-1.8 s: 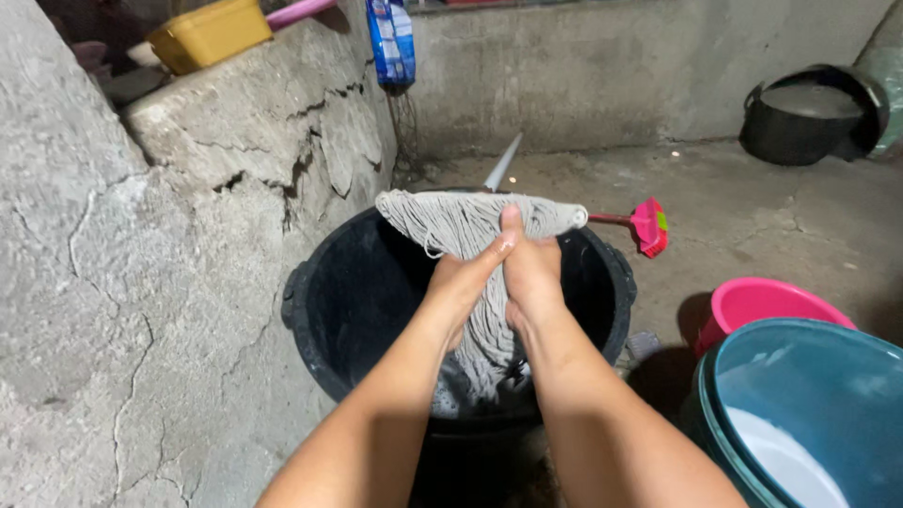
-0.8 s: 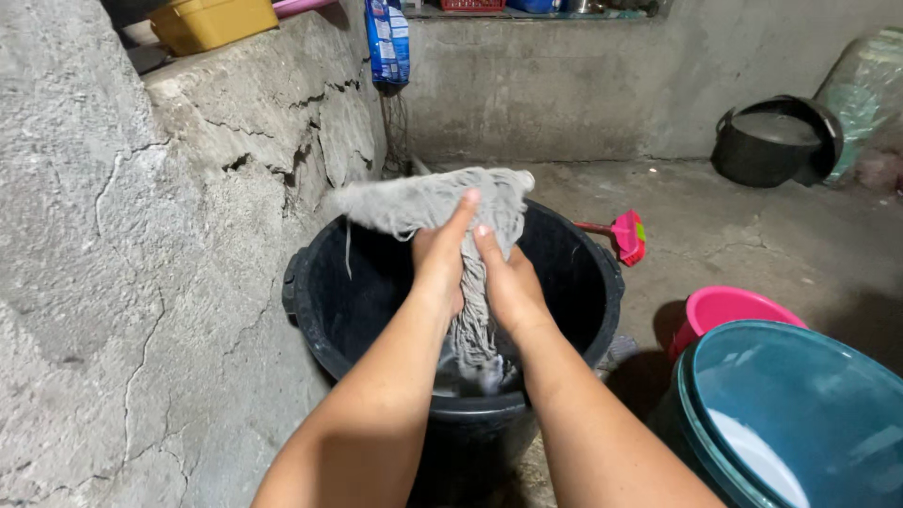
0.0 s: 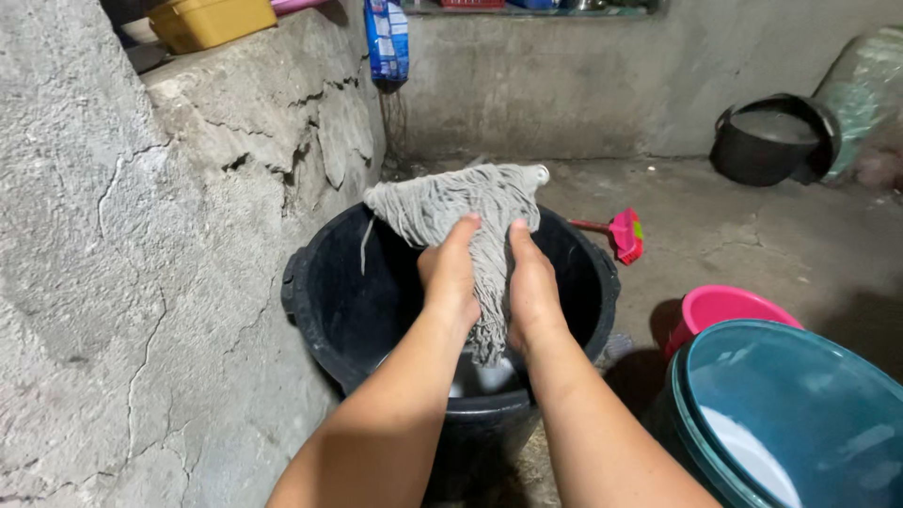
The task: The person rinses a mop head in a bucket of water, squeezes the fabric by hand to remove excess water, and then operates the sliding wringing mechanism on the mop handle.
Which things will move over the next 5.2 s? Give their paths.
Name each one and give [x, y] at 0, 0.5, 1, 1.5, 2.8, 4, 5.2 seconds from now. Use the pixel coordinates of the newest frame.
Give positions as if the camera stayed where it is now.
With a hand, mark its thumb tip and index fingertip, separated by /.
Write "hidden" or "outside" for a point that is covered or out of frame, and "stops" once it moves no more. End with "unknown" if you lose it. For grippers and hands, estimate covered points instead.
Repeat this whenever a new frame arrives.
string mop with long handle: [473, 200] [480, 188] [479, 186] [501, 192] [446, 102] outside hidden
left hand: [473, 214]/[479, 212] [502, 197]/[506, 213] [506, 197]/[506, 220] [486, 181]/[487, 192] [405, 154]/[408, 101] outside unknown
right hand: [522, 220]/[495, 226] [562, 220]/[535, 240] [567, 231]/[533, 244] [563, 235]/[504, 239] [502, 85]/[458, 135] unknown

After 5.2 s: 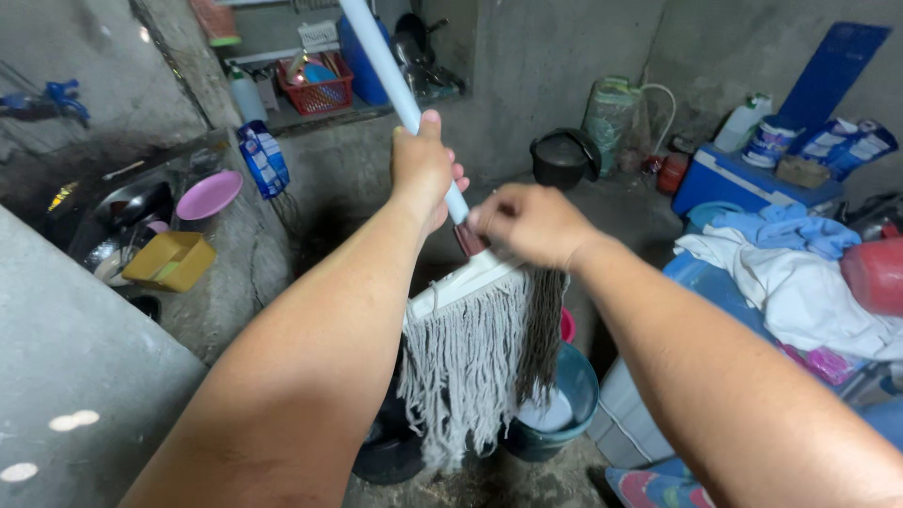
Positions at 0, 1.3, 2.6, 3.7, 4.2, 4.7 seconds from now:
string mop with long handle: [470, 275] [819, 382] outside hidden hidden hidden
left hand: [430, 114]/[434, 132] outside unknown
right hand: [472, 216]/[487, 223] outside unknown

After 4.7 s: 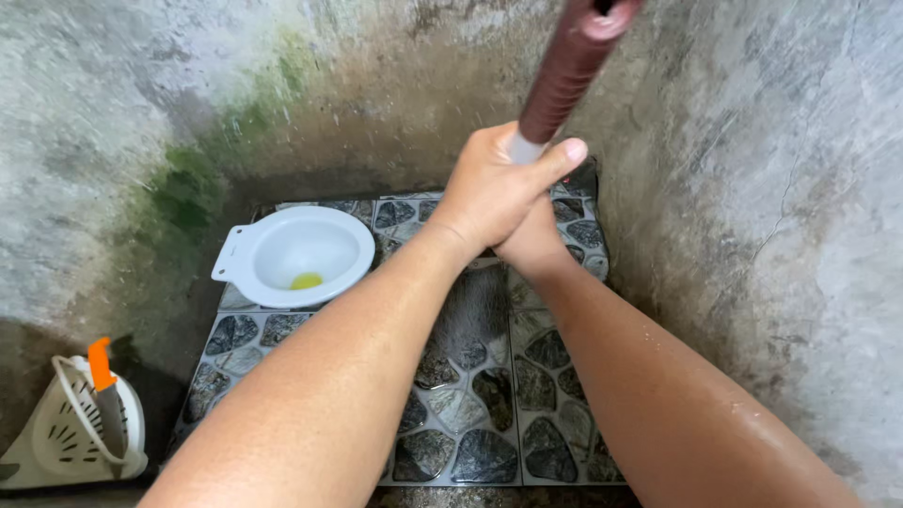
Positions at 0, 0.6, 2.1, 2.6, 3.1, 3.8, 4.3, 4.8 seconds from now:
string mop with long handle: [529, 144] [563, 206] [463, 286] [380, 169] [449, 270] [441, 269] [440, 292] [481, 277]
left hand: [581, 151]/[565, 156] [577, 229]/[572, 222] [485, 177]/[484, 158] [424, 175]/[433, 169] [458, 194]/[457, 173] [457, 193]/[458, 172] [478, 189]/[471, 178] [512, 185]/[516, 179]
right hand: [478, 189]/[487, 166] [524, 200]/[508, 195] [403, 125]/[431, 115] [362, 191]/[375, 176] [326, 171]/[385, 197] [401, 134]/[426, 171] [396, 53]/[431, 81] [437, 135]/[464, 175]

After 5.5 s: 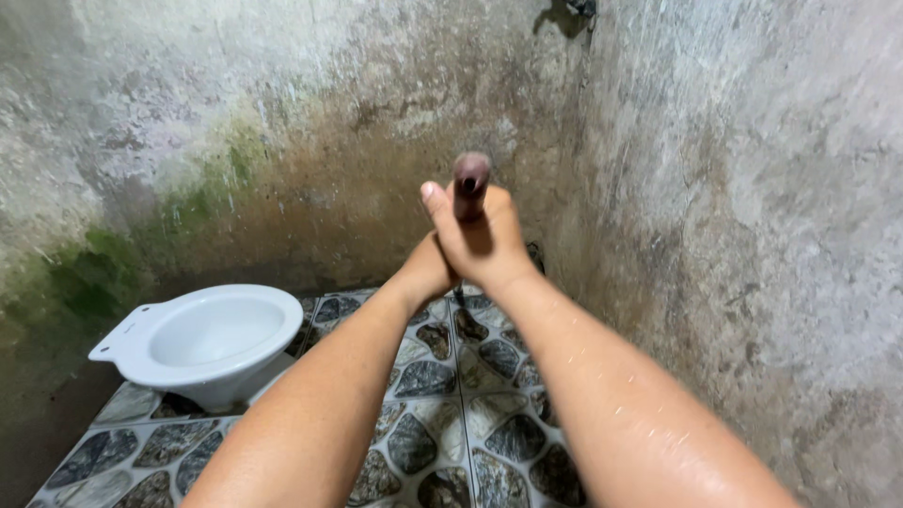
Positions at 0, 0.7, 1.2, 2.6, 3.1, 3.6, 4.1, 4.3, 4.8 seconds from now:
string mop with long handle: [470, 205] [603, 261] [797, 293] [751, 279] outside [817, 257] [776, 242] [878, 168] [897, 135]
left hand: [493, 246]/[494, 219] [676, 189]/[679, 155] outside [816, 204]/[832, 183] outside outside/[896, 179] [885, 186]/[869, 164] [848, 190]/[859, 173] [797, 201]/[802, 189]
right hand: [425, 193]/[442, 215] [625, 113]/[632, 161] outside [764, 107]/[771, 148] outside outside outside [834, 120]/[845, 163] [833, 95]/[845, 156]

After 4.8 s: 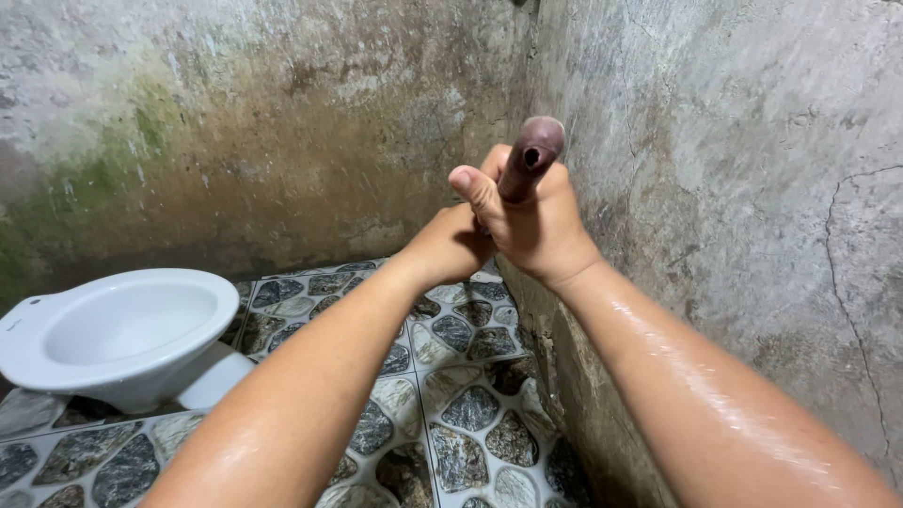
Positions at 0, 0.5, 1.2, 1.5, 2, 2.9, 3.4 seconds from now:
string mop with long handle: [519, 181] [431, 320] [361, 362] [351, 351] [323, 450] [322, 403] [335, 315]
left hand: [501, 228]/[507, 217] [472, 246]/[456, 206] [373, 375]/[379, 355] [368, 345]/[368, 326] [340, 275]/[339, 280] [376, 273]/[349, 306] [353, 320]/[353, 311]
right hand: [454, 175]/[485, 205] [371, 207]/[413, 242] [294, 390]/[323, 384] [306, 290]/[336, 262] [141, 241]/[199, 234] [221, 232]/[290, 239] [282, 357]/[317, 347]

